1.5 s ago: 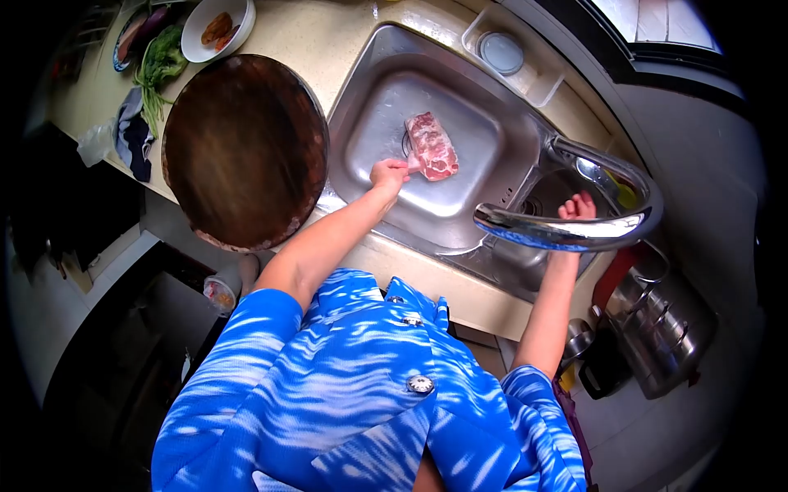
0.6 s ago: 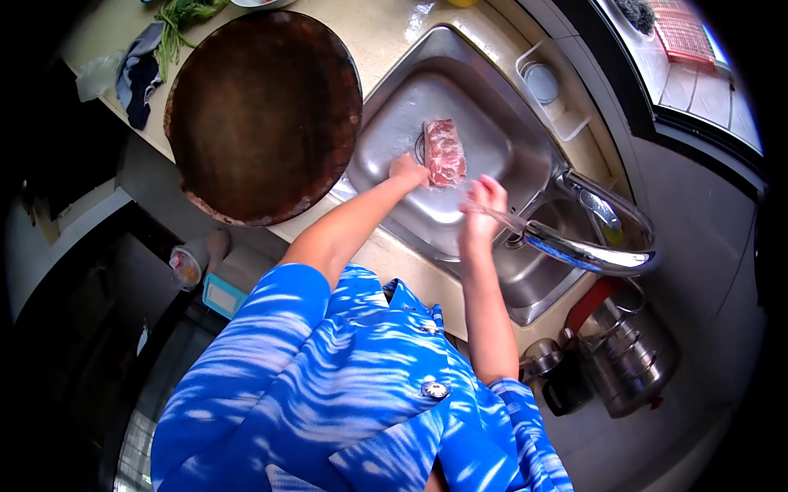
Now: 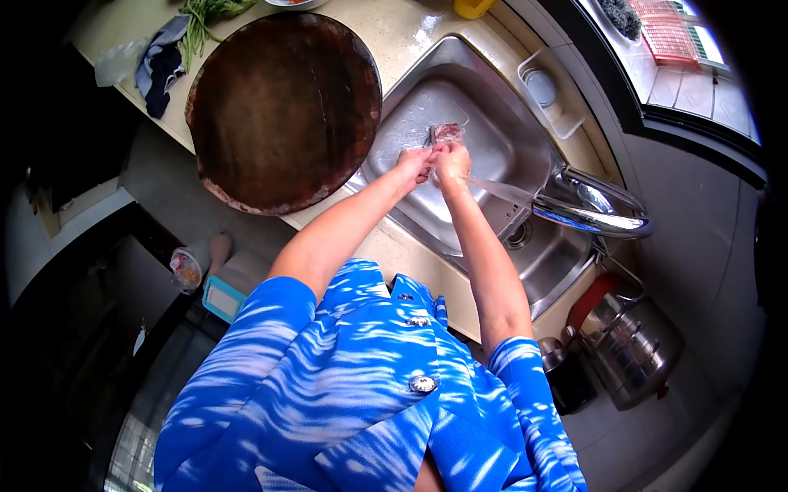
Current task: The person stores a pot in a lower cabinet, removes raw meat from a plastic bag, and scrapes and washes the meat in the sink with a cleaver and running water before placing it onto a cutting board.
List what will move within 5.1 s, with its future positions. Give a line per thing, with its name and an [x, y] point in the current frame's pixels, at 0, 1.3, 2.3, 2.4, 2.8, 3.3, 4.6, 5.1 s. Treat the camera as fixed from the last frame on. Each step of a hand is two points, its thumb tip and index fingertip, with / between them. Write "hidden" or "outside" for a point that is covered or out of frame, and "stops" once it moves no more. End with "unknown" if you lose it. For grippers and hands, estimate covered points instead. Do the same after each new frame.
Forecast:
slab of raw pork belly: [446, 137] [447, 143] [432, 143] [434, 147] [441, 156] [440, 157] [433, 170] [426, 166]
left hand: [432, 148]/[434, 155] [419, 151]/[423, 152] [434, 139]/[436, 143] [435, 143]/[437, 147] [443, 156]/[446, 149] [451, 164]/[444, 141] [422, 150]/[413, 144] [415, 131]/[418, 140]
right hand: [441, 147]/[436, 150] [439, 155]/[446, 147] [427, 178]/[435, 157] [430, 180]/[439, 159] [447, 160]/[453, 155] [463, 155]/[450, 159] [448, 163]/[451, 158] [438, 148]/[433, 158]

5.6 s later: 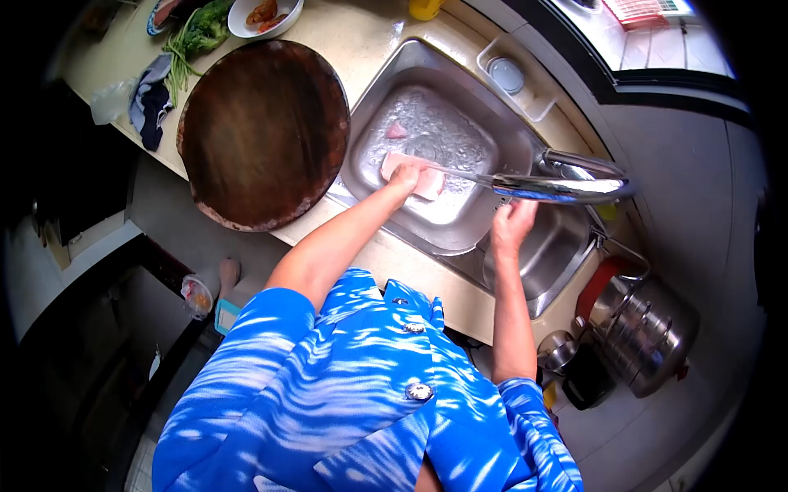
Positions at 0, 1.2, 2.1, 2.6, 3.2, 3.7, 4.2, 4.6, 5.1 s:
cleaver with wooden handle: hidden hidden hidden hidden hidden hidden hidden [65, 70] [186, 298]
clear plastic bag: [111, 101] [111, 101] [111, 101] [111, 101] [111, 101] [111, 101] [109, 91] [136, 166] [209, 279]
left hand: [422, 164]/[424, 164] [227, 165]/[223, 143] [100, 129]/[94, 112] unknown
right hand: [512, 201]/[520, 182] [455, 228]/[453, 214] [137, 110]/[140, 83] [139, 107]/[144, 79] [143, 103]/[149, 77] [129, 91]/[132, 69] [112, 95]/[110, 91] [137, 190]/[134, 191] [203, 292]/[205, 293]

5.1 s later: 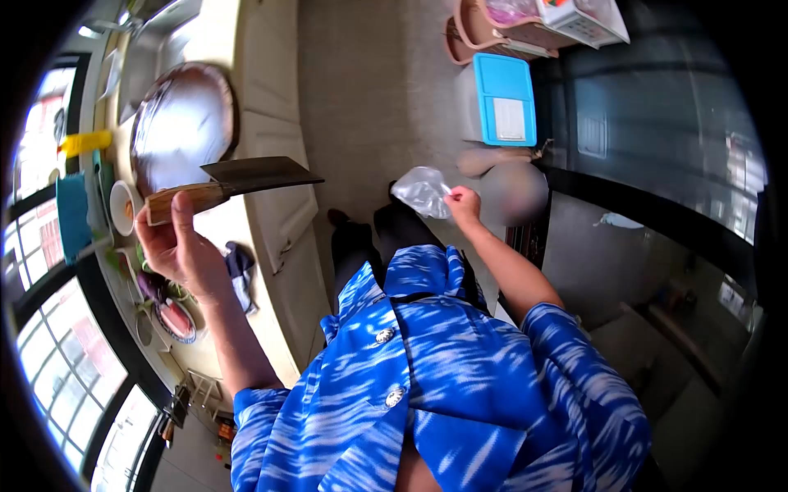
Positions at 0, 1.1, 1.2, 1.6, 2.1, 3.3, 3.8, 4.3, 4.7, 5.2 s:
slab of raw pork belly: hidden hidden hidden hidden hidden [227, 66] [207, 55] [174, 58] [168, 75] [159, 81]
cleaver with wooden handle: [240, 182] [359, 115] [355, 112] [348, 85] [244, 6] hidden [153, 3] [155, 72] [155, 80] [156, 64]
clear plastic bag: [422, 192] [509, 197] [507, 195] [532, 180] hidden hidden hidden hidden hidden hidden
left hand: [175, 198]/[162, 199] [341, 91]/[320, 77] [340, 85]/[319, 72] [342, 65]/[317, 51] outside [205, 79]/[209, 93] [181, 61]/[190, 62] [144, 71]/[150, 66] [139, 82]/[149, 81] [126, 87]/[139, 86]
right hand: [445, 198]/[449, 195] [517, 216]/[517, 221] [509, 213]/[510, 219] [477, 147]/[468, 159] outside/[190, 6] unknown

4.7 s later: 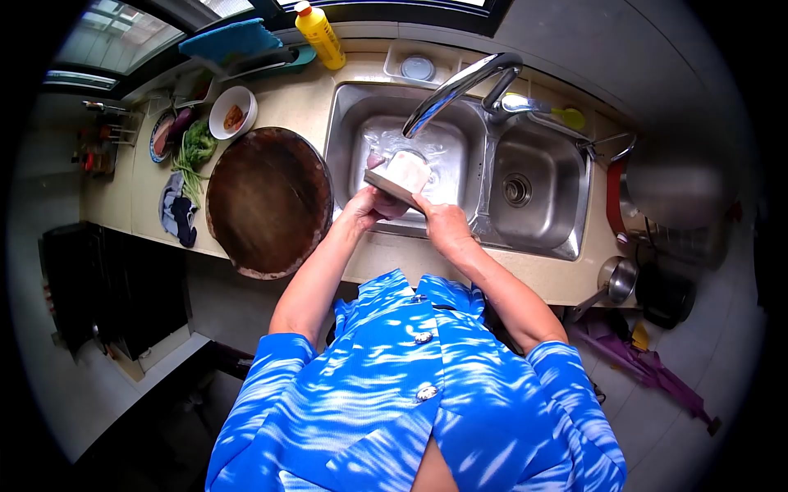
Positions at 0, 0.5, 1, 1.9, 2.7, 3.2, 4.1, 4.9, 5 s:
slab of raw pork belly: [401, 182] [395, 183] [402, 189] [404, 197] [400, 192] [395, 194] stops
cleaver with wooden handle: [395, 189] [421, 170] [446, 161] [404, 189] [408, 188] [422, 176] [417, 175] [405, 173] [399, 182]
left hand: [393, 197]/[397, 180] [388, 198]/[394, 175] [384, 204]/[404, 185] [394, 210]/[407, 193] [396, 198]/[404, 188] [390, 202]/[399, 183] stops
right hand: [433, 211]/[418, 194] [442, 193]/[432, 181] [453, 191]/[457, 191] [432, 212]/[427, 203] [438, 209]/[433, 204] [436, 203]/[443, 203] [434, 200]/[441, 201] [424, 203]/[431, 201] [422, 207]/[430, 204]

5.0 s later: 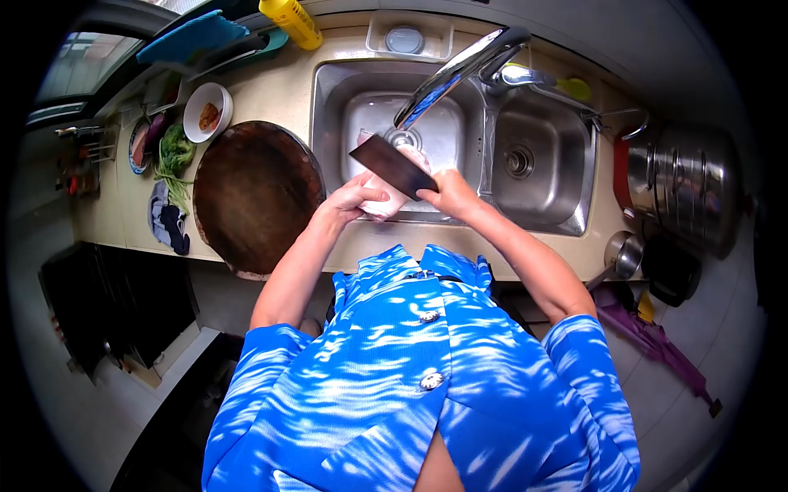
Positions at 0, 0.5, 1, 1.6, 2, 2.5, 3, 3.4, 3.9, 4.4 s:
slab of raw pork belly: [390, 186] [389, 178] [385, 179] [396, 187] [385, 184] [388, 182] [401, 170] [380, 157] [394, 157] [407, 165]
cleaver with wooden handle: [394, 167] [436, 144] [424, 153] [434, 147] [399, 163] [397, 167] [443, 142] [456, 147] [480, 160] [454, 154]
left hand: [388, 195]/[394, 170] [377, 196]/[386, 168] [380, 195]/[385, 167] [385, 199]/[392, 171] [384, 191]/[389, 167] [387, 191]/[392, 169] [384, 189]/[393, 165] [375, 160]/[384, 157] [420, 164]/[422, 167] [398, 171]/[387, 154]
right hand: [422, 192]/[429, 187] [444, 174]/[453, 176] [439, 180]/[448, 180] [442, 172]/[451, 175] [420, 193]/[429, 192] [421, 192]/[431, 191] [459, 163]/[463, 166] [487, 178]/[486, 157] [481, 178]/[482, 180] [464, 185]/[468, 191]

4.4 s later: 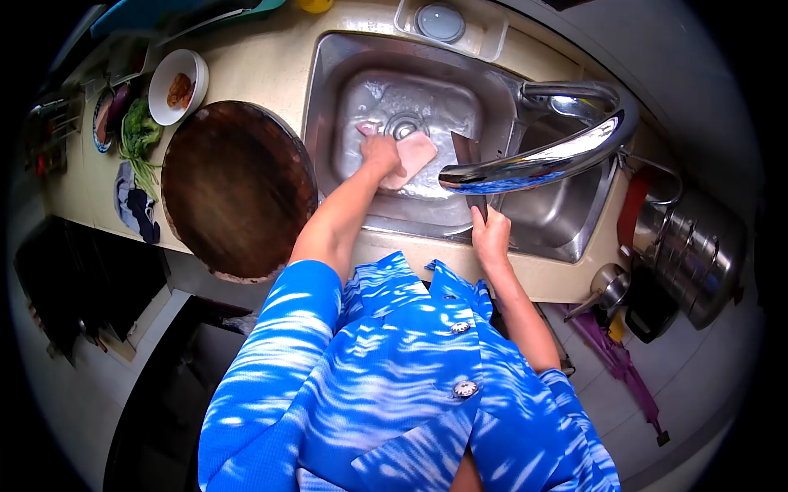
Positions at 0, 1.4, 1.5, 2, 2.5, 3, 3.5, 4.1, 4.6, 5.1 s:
slab of raw pork belly: [409, 159] [408, 193] [406, 195] [409, 196] [406, 198] [399, 193] [407, 202] [394, 193] [399, 198] [403, 199]
cleaver with wooden handle: [470, 169] [420, 188] [437, 171] [434, 179] [420, 186] [450, 171] [442, 184] [446, 186] [467, 164] [482, 183]
left hand: [398, 165]/[387, 142] [412, 208]/[415, 176] [409, 208]/[414, 176] [410, 208]/[415, 172] [404, 213]/[410, 171] [392, 211]/[399, 165] [410, 211]/[413, 176] [396, 210]/[399, 169] [388, 220]/[401, 181] [394, 218]/[407, 181]
right hand: [476, 207]/[478, 212] [469, 213]/[458, 204] [475, 203]/[466, 195] [467, 208]/[464, 205] [453, 216]/[456, 214] [464, 210]/[471, 209] [471, 218]/[468, 213] [478, 220]/[474, 217] [486, 200]/[489, 200] [494, 221]/[495, 217]

